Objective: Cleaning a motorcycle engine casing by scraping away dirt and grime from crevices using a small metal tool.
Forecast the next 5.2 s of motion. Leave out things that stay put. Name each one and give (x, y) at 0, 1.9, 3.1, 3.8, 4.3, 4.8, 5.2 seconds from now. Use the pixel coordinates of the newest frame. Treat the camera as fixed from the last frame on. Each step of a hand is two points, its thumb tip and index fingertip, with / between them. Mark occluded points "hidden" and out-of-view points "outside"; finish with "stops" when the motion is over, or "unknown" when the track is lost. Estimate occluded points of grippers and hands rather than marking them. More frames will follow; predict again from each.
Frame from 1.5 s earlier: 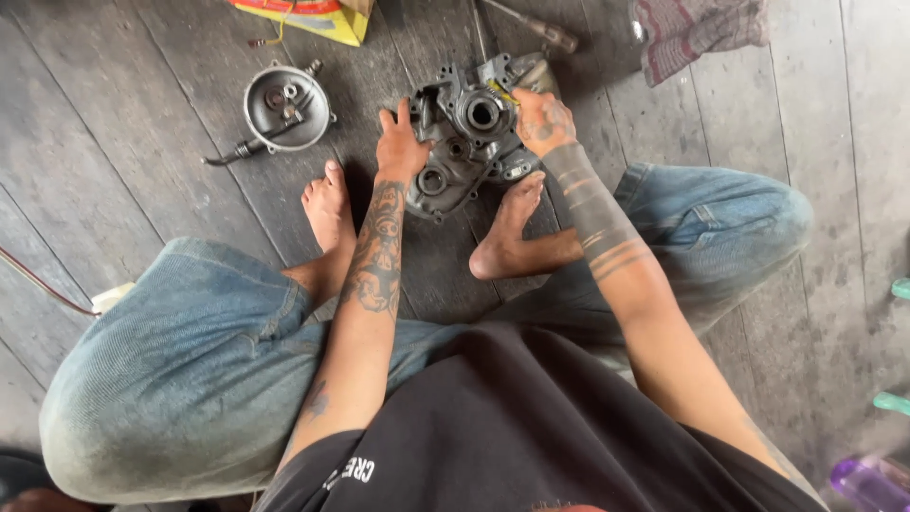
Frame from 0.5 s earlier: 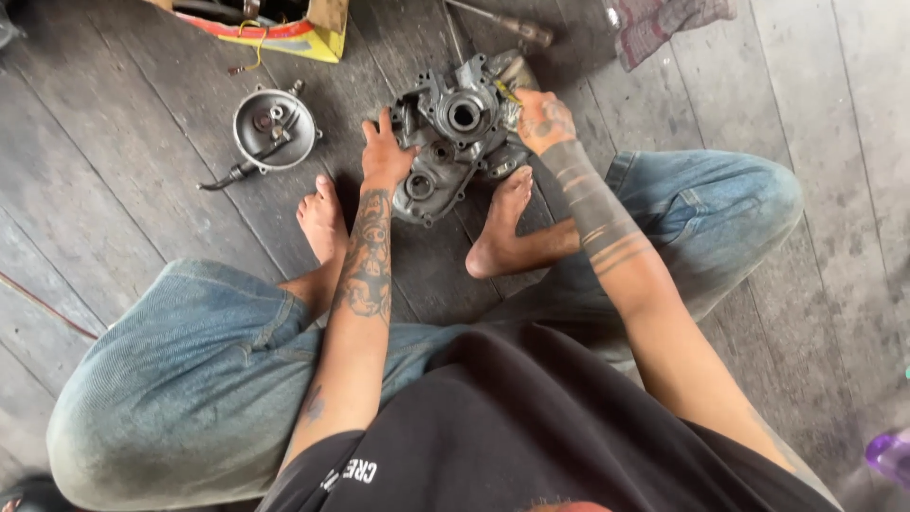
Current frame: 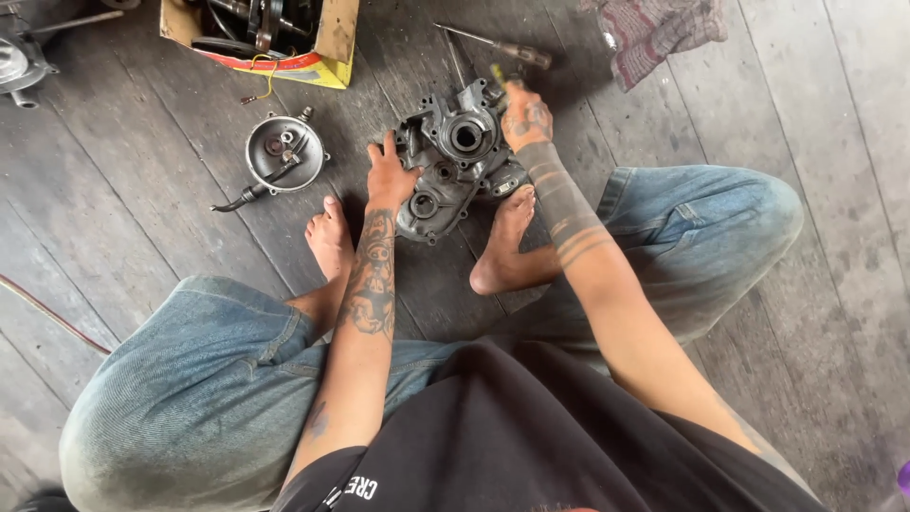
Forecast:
small yellow-handled cleaning tool: (508, 92) (504, 113) (510, 114) (524, 122) (519, 144) (500, 113) (508, 116)
right hand: (514, 108)/(512, 84) (493, 130)/(502, 123) (505, 128)/(516, 130) (509, 145)/(522, 135) (510, 154)/(512, 155) (498, 123)/(493, 112) (502, 120)/(496, 104)

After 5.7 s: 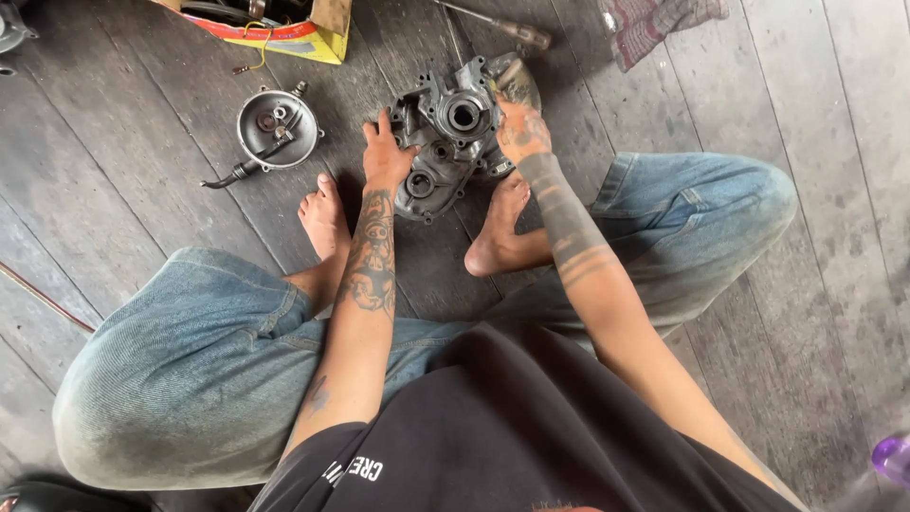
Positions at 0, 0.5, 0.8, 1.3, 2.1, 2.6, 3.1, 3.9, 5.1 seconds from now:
small yellow-handled cleaning tool: (505, 105) (514, 131) (503, 109) (495, 100) (481, 83) (456, 91) (454, 100) (438, 101) (428, 74)
right hand: (501, 124)/(495, 99) (503, 147)/(506, 109) (498, 121)/(508, 108) (487, 121)/(486, 92) (481, 94)/(478, 88) (448, 97)/(450, 95) (445, 109)/(452, 91) (442, 110)/(424, 73) (430, 86)/(423, 91)

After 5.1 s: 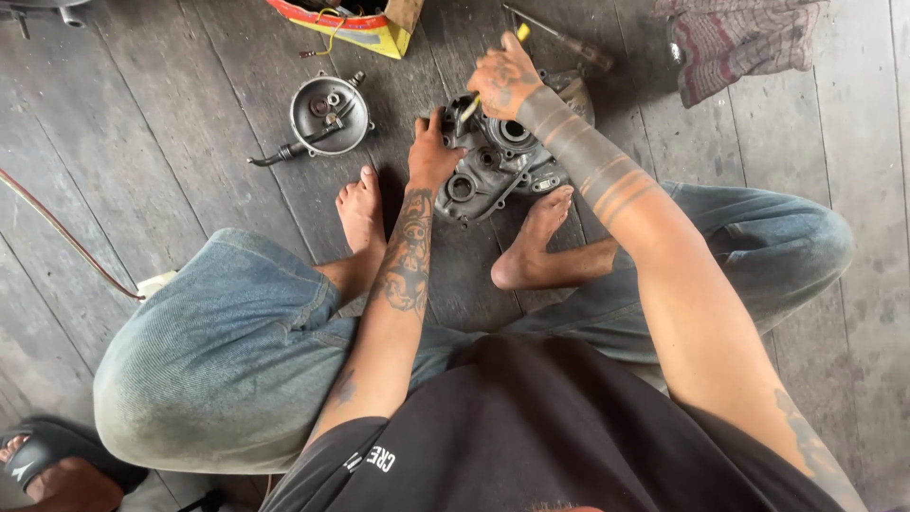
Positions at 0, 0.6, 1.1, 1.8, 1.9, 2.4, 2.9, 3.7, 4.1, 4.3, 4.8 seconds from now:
small yellow-handled cleaning tool: (492, 75) (521, 84) (527, 68) (528, 80) (531, 70) (532, 71) (506, 97) (505, 95) (506, 100) (501, 103) (494, 115)
left hand: (461, 154)/(441, 107) (463, 153)/(443, 106) (462, 154)/(440, 107) (463, 152)/(442, 105) (461, 154)/(440, 106) (461, 155)/(440, 108) (461, 155)/(441, 107) (461, 158)/(440, 111) (459, 158)/(436, 112) (463, 153)/(428, 101) (464, 149)/(425, 137)
right hand: (492, 88)/(484, 92) (513, 88)/(509, 91) (519, 82)/(513, 87) (511, 90)/(512, 89) (508, 78)/(511, 74) (507, 76)/(510, 75) (499, 101)/(506, 101) (506, 98)/(505, 74) (494, 95)/(489, 78) (493, 101)/(494, 98) (464, 120)/(466, 106)

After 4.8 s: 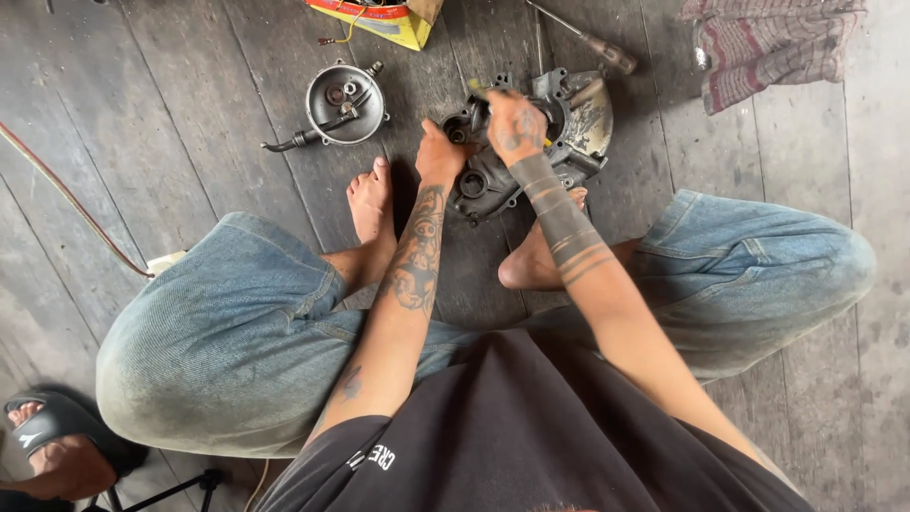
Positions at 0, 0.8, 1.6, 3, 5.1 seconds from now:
small yellow-handled cleaning tool: (508, 112) (498, 138) (501, 126) stops
left hand: (475, 145)/(437, 131) (470, 152)/(441, 140) (476, 153)/(453, 143) (473, 155)/(454, 140) (475, 150)/(450, 135)
right hand: (476, 116)/(479, 102) (478, 129)/(486, 117) (492, 131)/(479, 107) stops

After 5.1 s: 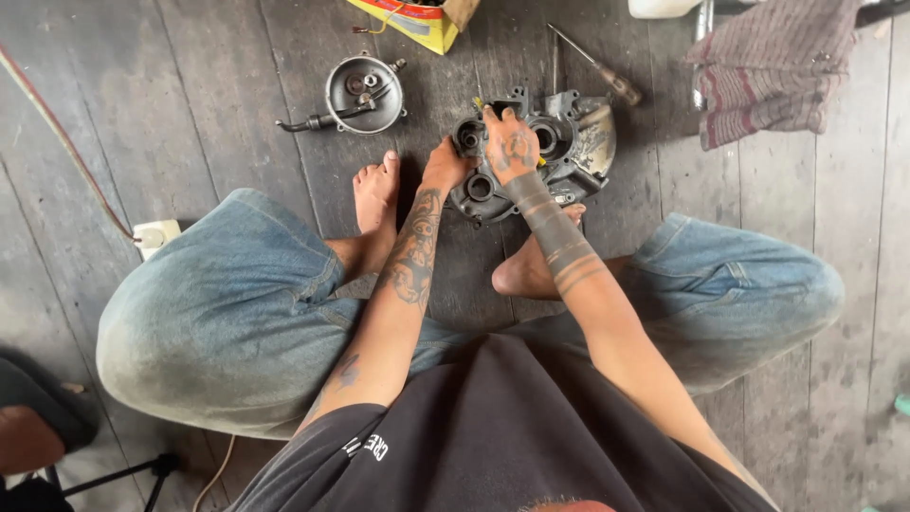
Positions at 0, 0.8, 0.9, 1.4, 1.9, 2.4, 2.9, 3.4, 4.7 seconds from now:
small yellow-handled cleaning tool: (506, 132) (507, 149) (512, 148) (520, 149) (514, 140) (489, 139) (481, 129) (500, 121) (475, 145)
left hand: (478, 159)/(454, 143) (477, 160)/(455, 145) (477, 161)/(454, 145) (466, 166)/(450, 146) (479, 157)/(450, 137) (477, 159)/(457, 148) (473, 154)/(452, 143) (478, 165)/(458, 146) (461, 185)/(445, 167)
right hand: (500, 135)/(489, 109) (496, 151)/(488, 119) (499, 150)/(491, 120) (502, 143)/(514, 141) (506, 146)/(511, 122) (482, 136)/(486, 127) (478, 137)/(475, 119) (497, 123)/(490, 114) (473, 155)/(464, 137)

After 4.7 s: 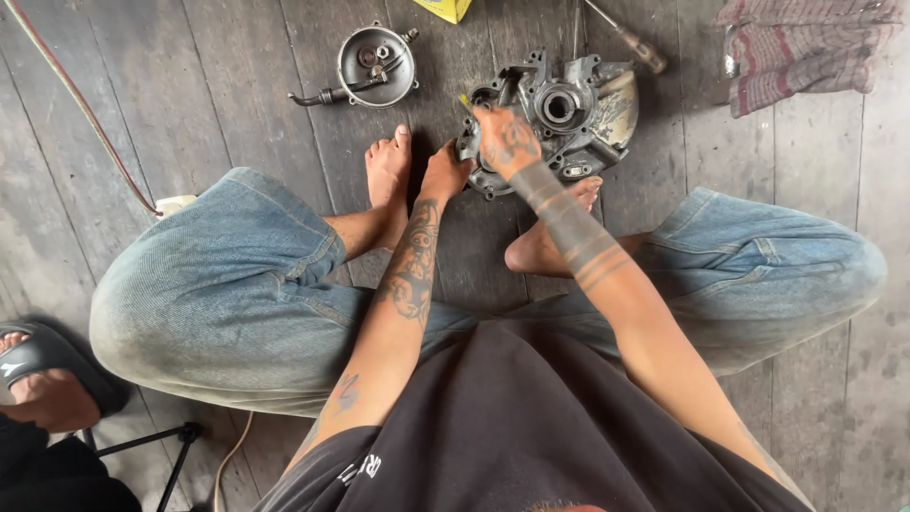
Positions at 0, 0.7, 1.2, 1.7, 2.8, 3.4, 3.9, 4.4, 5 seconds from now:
small yellow-handled cleaning tool: (489, 121) (492, 122) (491, 122) (491, 100) (506, 93) (494, 102) (492, 105) (500, 116) (497, 112)
right hand: (486, 132)/(477, 113) (492, 126)/(480, 105) (490, 132)/(484, 116) (485, 110)/(475, 90) (503, 102)/(491, 79) (500, 106)/(481, 84) (487, 116)/(484, 93) (492, 121)/(490, 99) (475, 108)/(486, 92)

